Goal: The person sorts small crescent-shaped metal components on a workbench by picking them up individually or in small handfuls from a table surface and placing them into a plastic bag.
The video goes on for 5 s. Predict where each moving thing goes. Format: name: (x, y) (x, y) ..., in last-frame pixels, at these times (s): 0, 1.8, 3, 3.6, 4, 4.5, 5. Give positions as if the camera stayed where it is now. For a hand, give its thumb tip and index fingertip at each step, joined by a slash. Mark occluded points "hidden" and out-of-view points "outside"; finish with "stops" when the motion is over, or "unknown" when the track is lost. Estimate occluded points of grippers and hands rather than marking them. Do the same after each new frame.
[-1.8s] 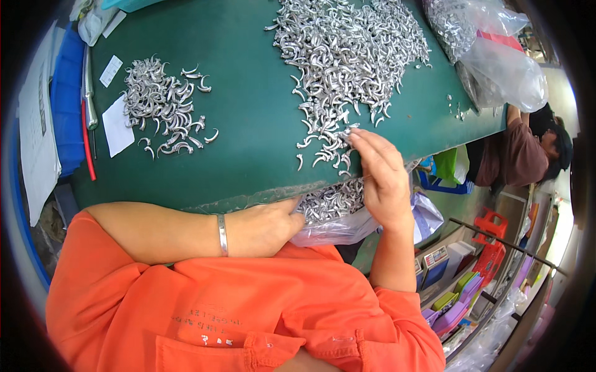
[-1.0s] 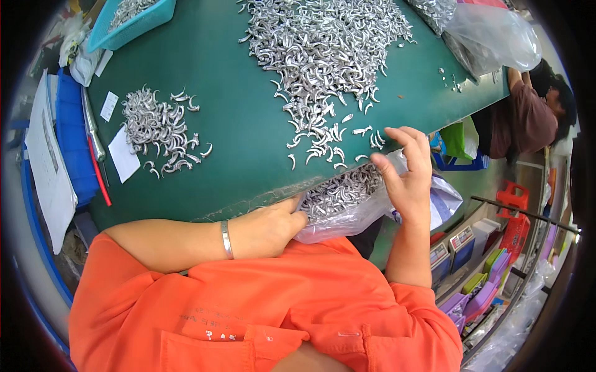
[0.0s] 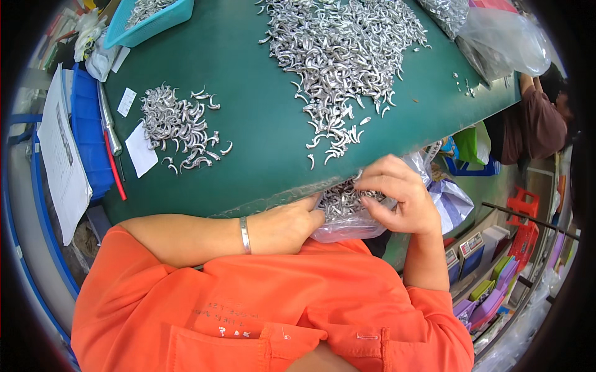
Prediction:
clear plastic bag of metal pieces: (346, 212) (351, 210) (371, 204) (368, 202) (361, 208) (355, 212) (356, 210)
silver crescent metal piece: hidden (351, 169) (251, 167) stops
silver crescent metal piece: hidden hidden hidden hidden hidden (354, 157) (353, 172)
left hand: (308, 234)/(313, 219) (309, 234)/(312, 219) (327, 232)/(323, 221) (314, 237)/(320, 219) (308, 234)/(316, 223) (312, 234)/(317, 224) (313, 236)/(318, 222)
right hand: (365, 194)/(358, 175) (364, 176)/(362, 166) (285, 73)/(283, 74) (392, 141)/(375, 134) (381, 177)/(383, 164) (363, 180)/(358, 168) (364, 168)/(360, 159)

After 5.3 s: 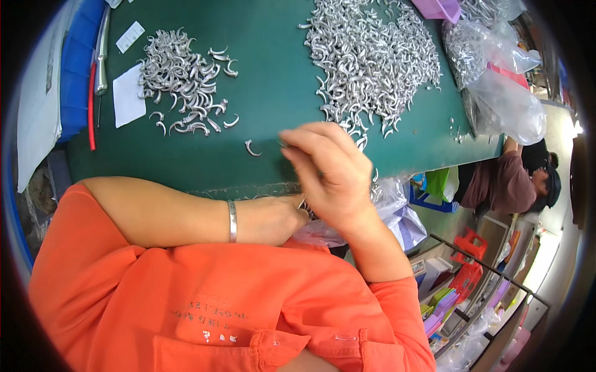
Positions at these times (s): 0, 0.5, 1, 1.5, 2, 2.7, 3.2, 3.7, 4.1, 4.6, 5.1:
clear plastic bag of metal pieces: (326, 231) (340, 211) (336, 213) (337, 213) (324, 221) (340, 213) (332, 215) (331, 214) (332, 214) stops
silver crescent metal piece: (282, 144) (240, 86) stops
left hand: (294, 232)/(298, 222) (282, 232)/(289, 219) (280, 230)/(288, 220) (282, 229)/(289, 220) (288, 232)/(290, 221) (287, 230)/(289, 221) (286, 233)/(287, 221) (289, 227)/(289, 220) (282, 229)/(288, 220) (281, 230)/(289, 220) (286, 226)/(288, 219)
right hand: (295, 149)/(291, 132) (383, 172)/(386, 160) (365, 201)/(365, 186) (366, 170)/(366, 150) (333, 197)/(328, 182) (367, 150)/(352, 134) (338, 135)/(338, 126) (348, 196)/(356, 177) (357, 174)/(361, 163) (390, 161)/(390, 155) (368, 165)/(374, 147)

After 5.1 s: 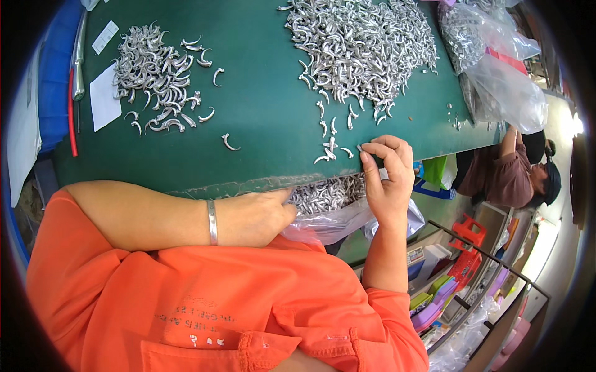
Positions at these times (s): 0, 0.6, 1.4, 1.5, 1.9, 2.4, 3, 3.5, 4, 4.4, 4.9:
clear plastic bag of metal pieces: (330, 206) (321, 209) (330, 208) (329, 210) (332, 206) (325, 208) (320, 209) (315, 211) (334, 208) (329, 207) (321, 208)
right hand: (361, 155)/(368, 137) (339, 187)/(338, 171) (327, 128)/(313, 109) (332, 123)/(314, 104) (376, 155)/(364, 139) (356, 186)/(354, 170) (345, 191)/(342, 179) (326, 206)/(318, 189) (369, 142)/(352, 123) (368, 152)/(368, 135) (342, 175)/(329, 158)

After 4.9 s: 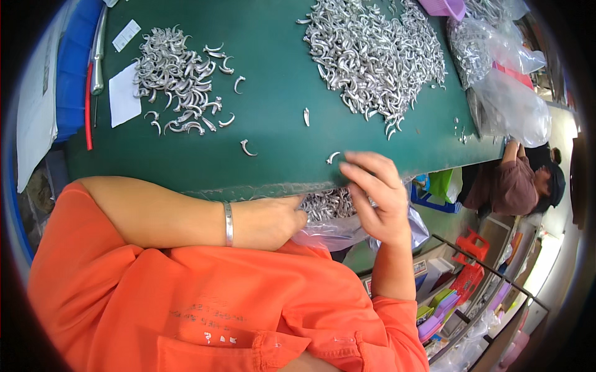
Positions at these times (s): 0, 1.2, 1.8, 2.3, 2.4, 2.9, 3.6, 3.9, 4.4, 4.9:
clear plastic bag of metal pieces: (329, 217) (341, 218) (342, 213) (336, 215) (335, 215) (328, 218) (322, 221) (335, 216) (340, 216) (340, 216)
silver crescent metal piece: hidden hidden hidden hidden hidden hidden (250, 125) (228, 142) stops
right hand: (351, 185)/(340, 169) (359, 146)/(349, 120) (411, 173)/(413, 158) (367, 201)/(370, 188) (365, 187)/(372, 174) (345, 189)/(357, 173) (307, 132)/(302, 119) (325, 136)/(328, 131) (358, 159)/(334, 152) (376, 178)/(380, 160)

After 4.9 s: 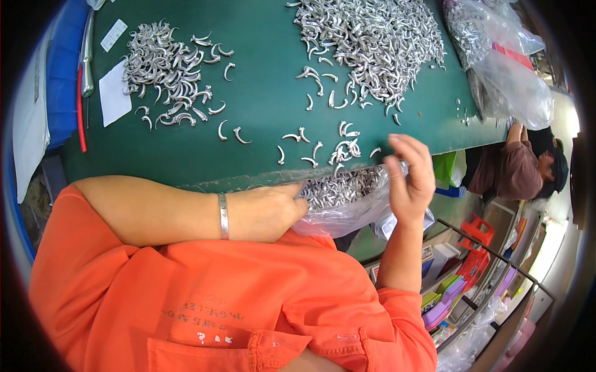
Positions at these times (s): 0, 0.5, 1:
clear plastic bag of metal pieces: (343, 202) (333, 202) (326, 203)
silver crescent metal piece: hidden (354, 162) (209, 94)
right hand: (378, 160)/(381, 141) (352, 178)/(358, 170) (334, 124)/(326, 109)

